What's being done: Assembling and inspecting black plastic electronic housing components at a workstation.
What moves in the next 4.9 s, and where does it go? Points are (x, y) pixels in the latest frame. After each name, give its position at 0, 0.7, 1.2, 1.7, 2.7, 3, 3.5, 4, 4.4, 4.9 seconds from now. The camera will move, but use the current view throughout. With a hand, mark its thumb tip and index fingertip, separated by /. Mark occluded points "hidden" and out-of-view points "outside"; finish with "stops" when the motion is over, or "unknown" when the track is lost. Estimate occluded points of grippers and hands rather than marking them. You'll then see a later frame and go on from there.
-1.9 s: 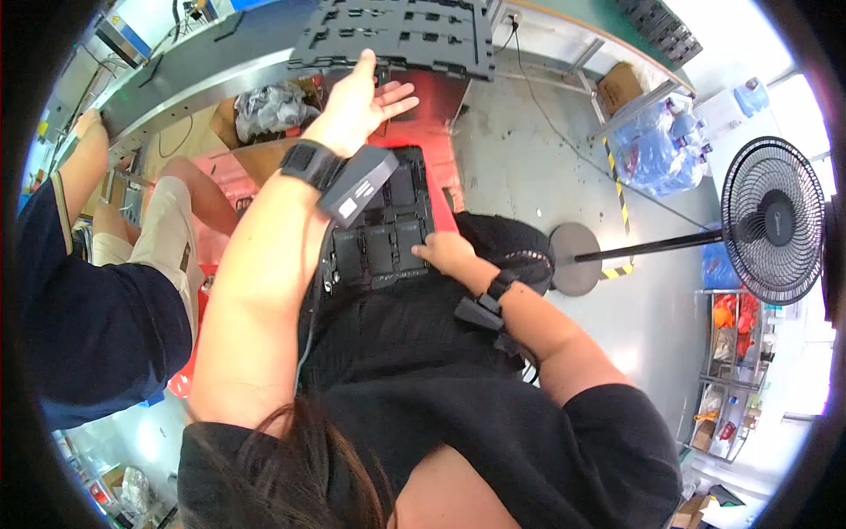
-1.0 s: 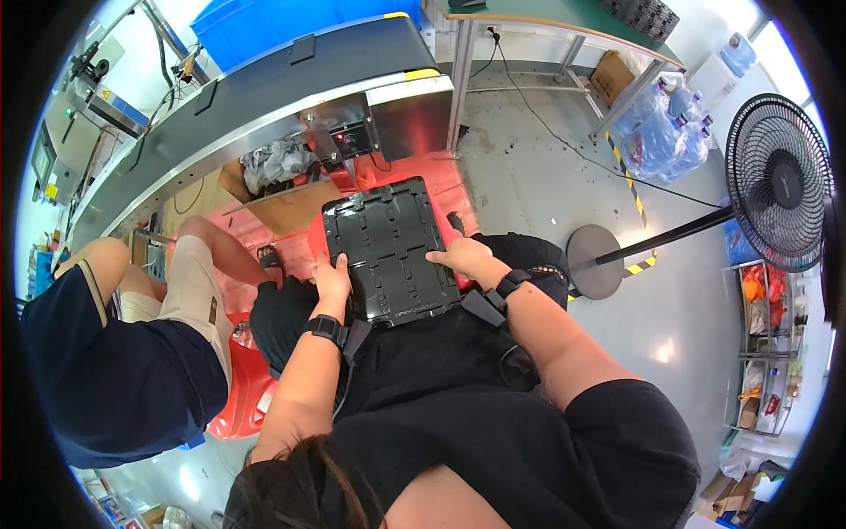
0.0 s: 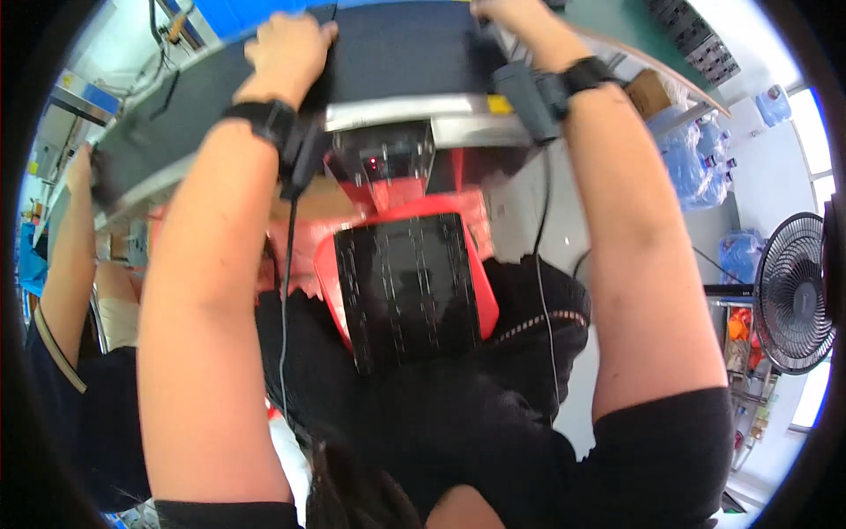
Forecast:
flat black housing cover: (486, 22) (401, 258) (400, 270) stops
flat black housing cover: (321, 17) (335, 174) (365, 274) stops
flat black housing cover: (165, 95) (165, 95) (165, 95) (165, 95) (432, 262) stops
flat black housing cover: hidden hidden (130, 124) (130, 124) (269, 61) (312, 248) (385, 340) (376, 343) stops
flat black housing cover: hidden hidden hidden hidden hidden (188, 90) (275, 47) (347, 27) (390, 20) (433, 102)
flat black housing cover: hidden hidden hidden hidden hidden hidden hidden hidden (218, 69) (259, 73)
left hand: (340, 29)/(294, 31) (325, 131)/(331, 167) (377, 284)/(375, 316) (389, 318)/(374, 285) (260, 59)/(238, 72) (298, 266)/(290, 291) (378, 346)/(367, 351) (391, 360)/(383, 325) (356, 310)/(349, 279) (292, 32)/(258, 36)
right hand: (473, 9)/(484, 15) (403, 271)/(422, 270) (432, 290)/(444, 298) outside (441, 265)/(456, 271) (442, 283)/(456, 275) (434, 298)/(437, 282) (385, 154)/(390, 130) (386, 5)/outside (445, 91)/(441, 119)

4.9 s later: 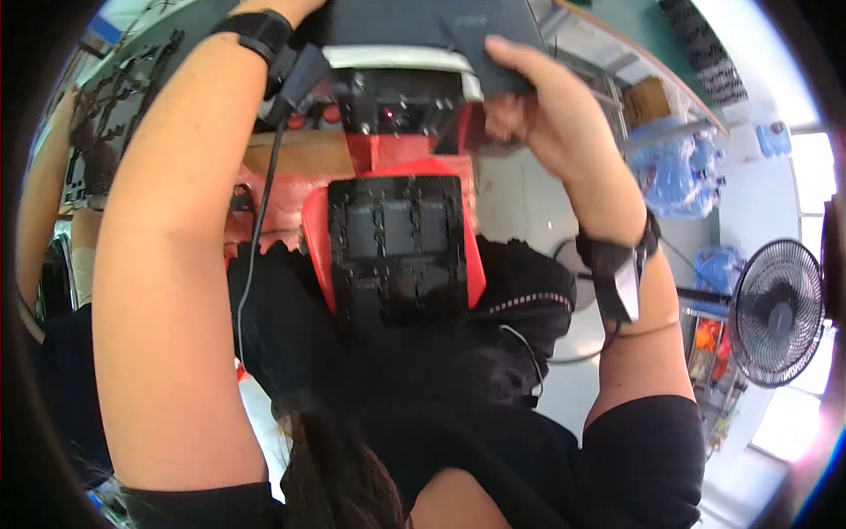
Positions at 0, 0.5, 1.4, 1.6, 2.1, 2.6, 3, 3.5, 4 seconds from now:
black plastic tray: (116, 112) (116, 112) (116, 112) (116, 112) (404, 25) (433, 81) (627, 363) (420, 220) (399, 246)
flat black housing cover: (486, 56) (432, 287) (441, 296) (441, 296) (441, 296) (441, 296) (441, 296) hidden hidden
flat black housing cover: (286, 8) (335, 22) (403, 285) (409, 296) (409, 296) (409, 296) hidden hidden hidden
left hand: outside outside/(321, 9) (397, 307)/(394, 280) (390, 312)/(403, 278) (395, 313)/(411, 274) (401, 309)/(408, 265) (405, 307)/(412, 265) (356, 266)/(346, 243) (370, 284)/(353, 233)
right hand: (491, 51)/(480, 77) (434, 301)/(452, 302) (472, 284)/(478, 282) (457, 283)/(463, 281) (504, 121)/(495, 74) (583, 272)/(614, 256) (690, 374)/(702, 359) (390, 335)/(402, 306) outside/(550, 3)

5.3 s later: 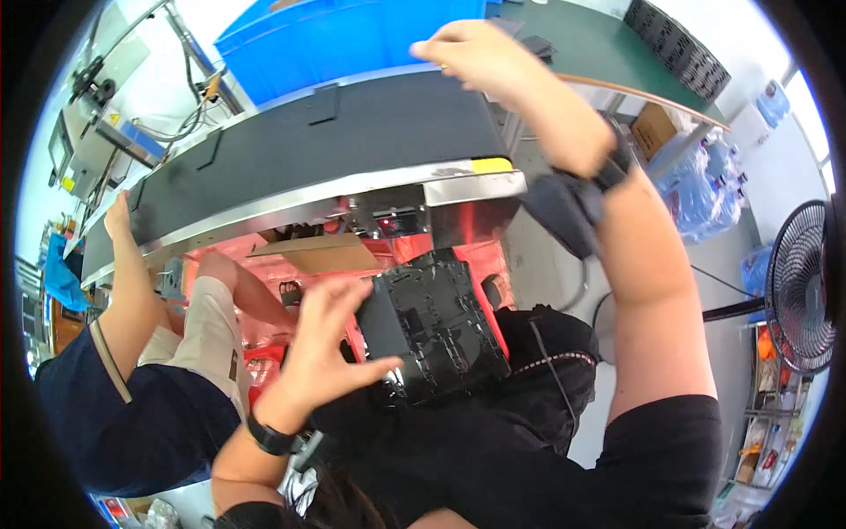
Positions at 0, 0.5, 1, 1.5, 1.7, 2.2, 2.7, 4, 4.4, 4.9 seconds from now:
flat black housing cover: (378, 321) (369, 352) (384, 315) stops
flat black housing cover: (324, 104) (372, 219) (408, 296) (414, 303) stops
flat black housing cover: (209, 149) (209, 149) (209, 149) (209, 149) (209, 149) (464, 78) (461, 325) (455, 366) stops
flat black housing cover: hidden hidden (202, 168) (202, 168) (202, 168) (276, 118) hidden (421, 369) hidden hidden
left hand: (387, 363)/(363, 287) (385, 381)/(360, 333) (394, 332)/(376, 294) (386, 339)/(354, 317) (374, 332)/(349, 308) (295, 125)/(281, 103) (351, 115)/(329, 88) (424, 379)/(422, 343) (430, 378)/(437, 352) (510, 206)/(516, 160)
right hand: (401, 58)/(425, 62) (353, 81)/(376, 97) (414, 303)/(435, 303) (473, 319)/(495, 311) (471, 337)/(490, 322) (462, 86)/(486, 90) (477, 336)/(485, 350) (476, 371)/(468, 342) (581, 345)/(581, 334) (610, 441)/(605, 440)

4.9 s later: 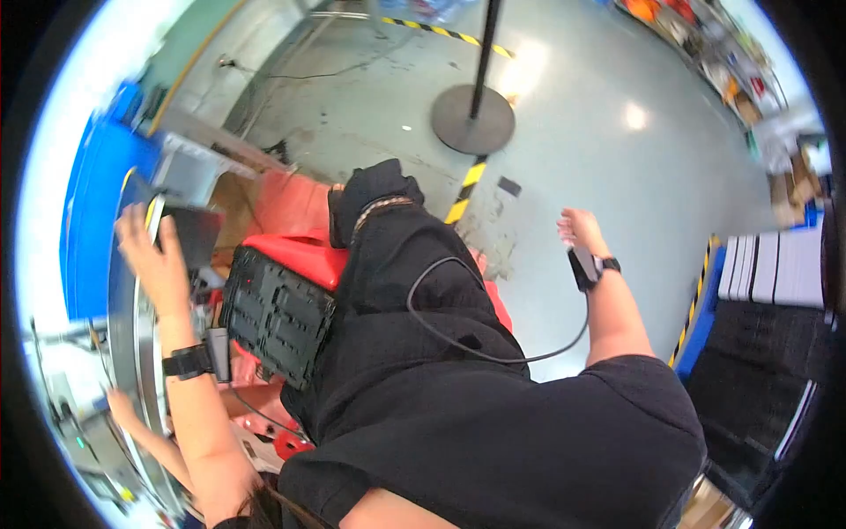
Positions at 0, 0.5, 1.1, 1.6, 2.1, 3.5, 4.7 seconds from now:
flat black housing cover: (509, 186) (509, 186) (527, 204) (499, 204) (275, 183) (252, 303) (252, 303)
left hand: (168, 221)/(142, 205) (122, 262)/(100, 253) (198, 199)/(177, 192) (185, 215)/(167, 222) (223, 259)/(170, 258) (319, 337)/(289, 328) (306, 371)/(307, 363)
right hand: (562, 212)/(559, 215) (505, 214)/(512, 224) (520, 205)/(541, 218) (505, 206)/(506, 211) (273, 174)/(281, 174) (344, 306)/(315, 306) (339, 284)/(337, 263)

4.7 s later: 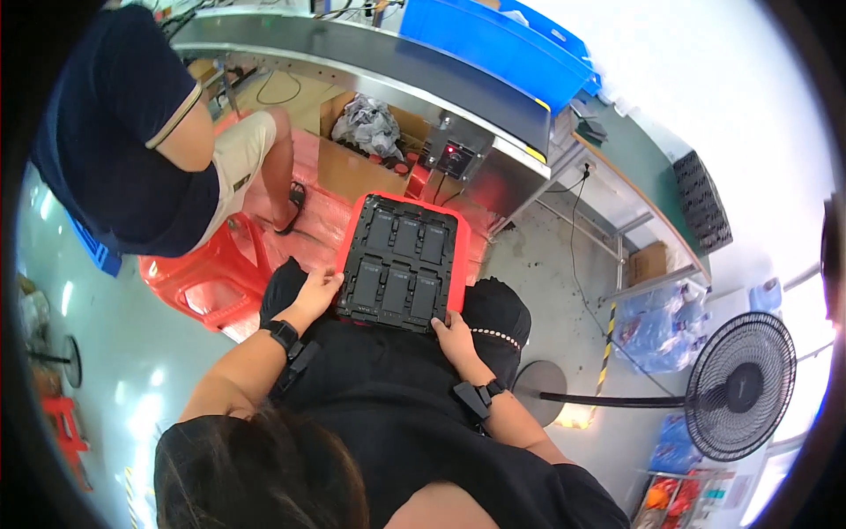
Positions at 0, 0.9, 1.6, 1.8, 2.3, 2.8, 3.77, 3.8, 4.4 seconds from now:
black plastic tray: hidden (265, 39) (343, 74) (383, 206) (398, 268) (394, 260) (403, 263) stops
left hand: (344, 280)/(347, 279) (349, 205)/(345, 197) (296, 127)/(306, 119) (315, 239)/(326, 232) (352, 287)/(344, 286) (348, 285)/(346, 284) (362, 311)/(372, 275) (363, 311)/(374, 276) (358, 318)/(363, 288)
right hand: (434, 320)/(446, 314) (429, 318)/(452, 318) (428, 319)/(449, 322) (435, 311)/(450, 319) (436, 305)/(438, 310) (430, 309)/(430, 316) (432, 310)/(445, 281) (432, 311)/(446, 281) (423, 328)/(435, 295)

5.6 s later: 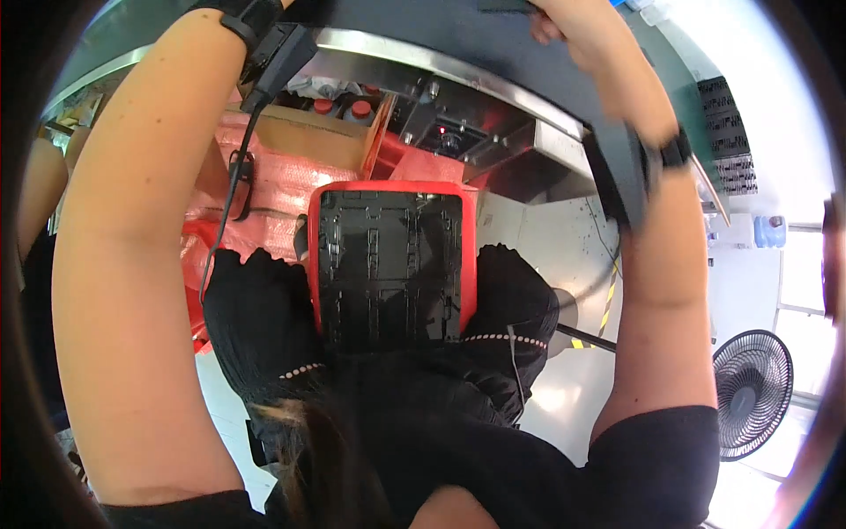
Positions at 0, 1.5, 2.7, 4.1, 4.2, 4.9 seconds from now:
flat black housing cover: (509, 7) (390, 252) stops
flat black housing cover: hidden outside (438, 235) (433, 248) stops
flat black housing cover: hidden hidden hidden (413, 207) (381, 267) (423, 326)
left hand: outside (280, 297)/(255, 276) (280, 280)/(266, 273) (266, 281)/(257, 279) (267, 281)/(258, 278) (262, 275)/(254, 273)
right hand: outside/(518, 14) (486, 19)/(502, 42) (447, 227)/(453, 236) (413, 220)/(428, 224) (385, 284)/(407, 293) outside/(556, 4)

